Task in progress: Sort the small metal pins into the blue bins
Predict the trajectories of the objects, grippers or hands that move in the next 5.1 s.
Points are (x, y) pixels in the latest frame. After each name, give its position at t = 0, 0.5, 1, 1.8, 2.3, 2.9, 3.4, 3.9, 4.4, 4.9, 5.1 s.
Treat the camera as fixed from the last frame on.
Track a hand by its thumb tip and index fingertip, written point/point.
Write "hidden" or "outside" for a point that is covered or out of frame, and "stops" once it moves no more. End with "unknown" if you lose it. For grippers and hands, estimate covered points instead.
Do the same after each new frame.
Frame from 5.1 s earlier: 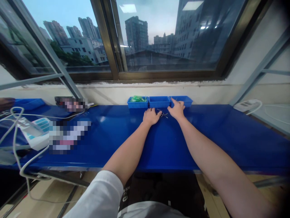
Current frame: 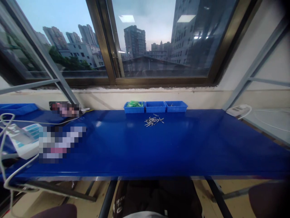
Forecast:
small metal pin: hidden hidden hidden hidden (157, 118) (156, 116) (155, 114) (167, 108) hidden hidden hidden

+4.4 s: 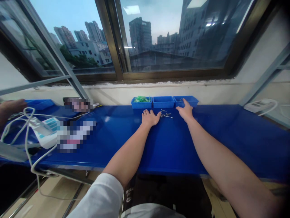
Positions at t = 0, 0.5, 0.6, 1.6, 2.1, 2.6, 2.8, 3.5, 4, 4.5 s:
small metal pin: hidden hidden (165, 111) (164, 110) (164, 110) (171, 105) (178, 103) hidden hidden hidden
left hand: (161, 112)/(151, 111) (166, 114)/(157, 111) (166, 114)/(158, 111) (163, 111)/(164, 112) (160, 112)/(162, 115) (160, 110)/(158, 108) (163, 113)/(157, 110) (168, 118)/(160, 111) (166, 116)/(162, 112) (164, 112)/(165, 111)

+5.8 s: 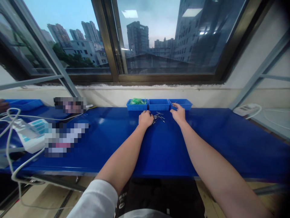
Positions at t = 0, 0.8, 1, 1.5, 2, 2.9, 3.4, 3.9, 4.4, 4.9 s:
left hand: (151, 114)/(151, 113) (156, 114)/(148, 113) (160, 116)/(153, 114) (161, 119)/(159, 115) (159, 116)/(163, 115) (157, 113)/(156, 111) (156, 114)/(154, 112) (160, 119)/(158, 115) (159, 118)/(158, 116) (159, 117)/(158, 114)
right hand: (172, 110)/(172, 104) (163, 116)/(164, 111) (159, 120)/(160, 115) (162, 117)/(160, 118) (159, 114)/(161, 112) (162, 113)/(161, 109) (162, 115)/(166, 103) (163, 114)/(164, 109) (165, 118)/(163, 118) (163, 114)/(163, 115)

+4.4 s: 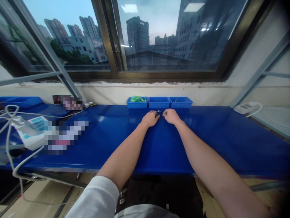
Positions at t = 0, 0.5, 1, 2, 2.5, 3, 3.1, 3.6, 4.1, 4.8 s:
small metal pin: (162, 113) (162, 111) (160, 110) (168, 105) hidden hidden hidden hidden hidden hidden
left hand: (159, 116)/(158, 114) (159, 115)/(159, 112) (159, 111)/(160, 112) (152, 110)/(150, 109) (155, 112)/(151, 110) (162, 118)/(156, 112) (163, 118)/(157, 112) (161, 117)/(160, 113) (161, 117)/(160, 114) (158, 111)/(159, 112)
right hand: (165, 116)/(163, 116) (163, 111)/(163, 113) (160, 109)/(161, 110) (167, 106)/(168, 103) unknown

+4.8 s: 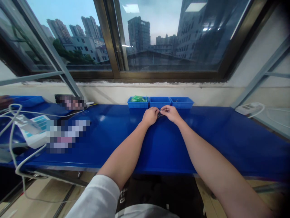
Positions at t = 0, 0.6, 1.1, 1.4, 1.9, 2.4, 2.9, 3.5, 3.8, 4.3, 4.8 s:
small metal pin: (160, 110) (160, 110) (169, 103) hidden hidden hidden hidden hidden hidden hidden hidden
small metal pin: hidden hidden hidden hidden hidden (161, 114) (161, 111) (160, 111) (163, 105) hidden hidden
left hand: (159, 111)/(160, 112) (158, 111)/(159, 112) (153, 111)/(155, 105) (154, 111)/(155, 105) (163, 119)/(156, 109) (165, 119)/(158, 112) (162, 114)/(161, 113) (160, 112)/(160, 111) (161, 114)/(153, 105) (162, 114)/(153, 110) (163, 117)/(154, 112)
right hand: (160, 111)/(161, 110) (163, 111)/(161, 110) (170, 106)/(169, 102) (170, 107)/(175, 100) (164, 114)/(163, 111) (162, 115)/(162, 116) (162, 109)/(163, 115) (162, 110)/(162, 110) (165, 108)/(164, 104) (163, 112)/(165, 102) (163, 112)/(165, 102)

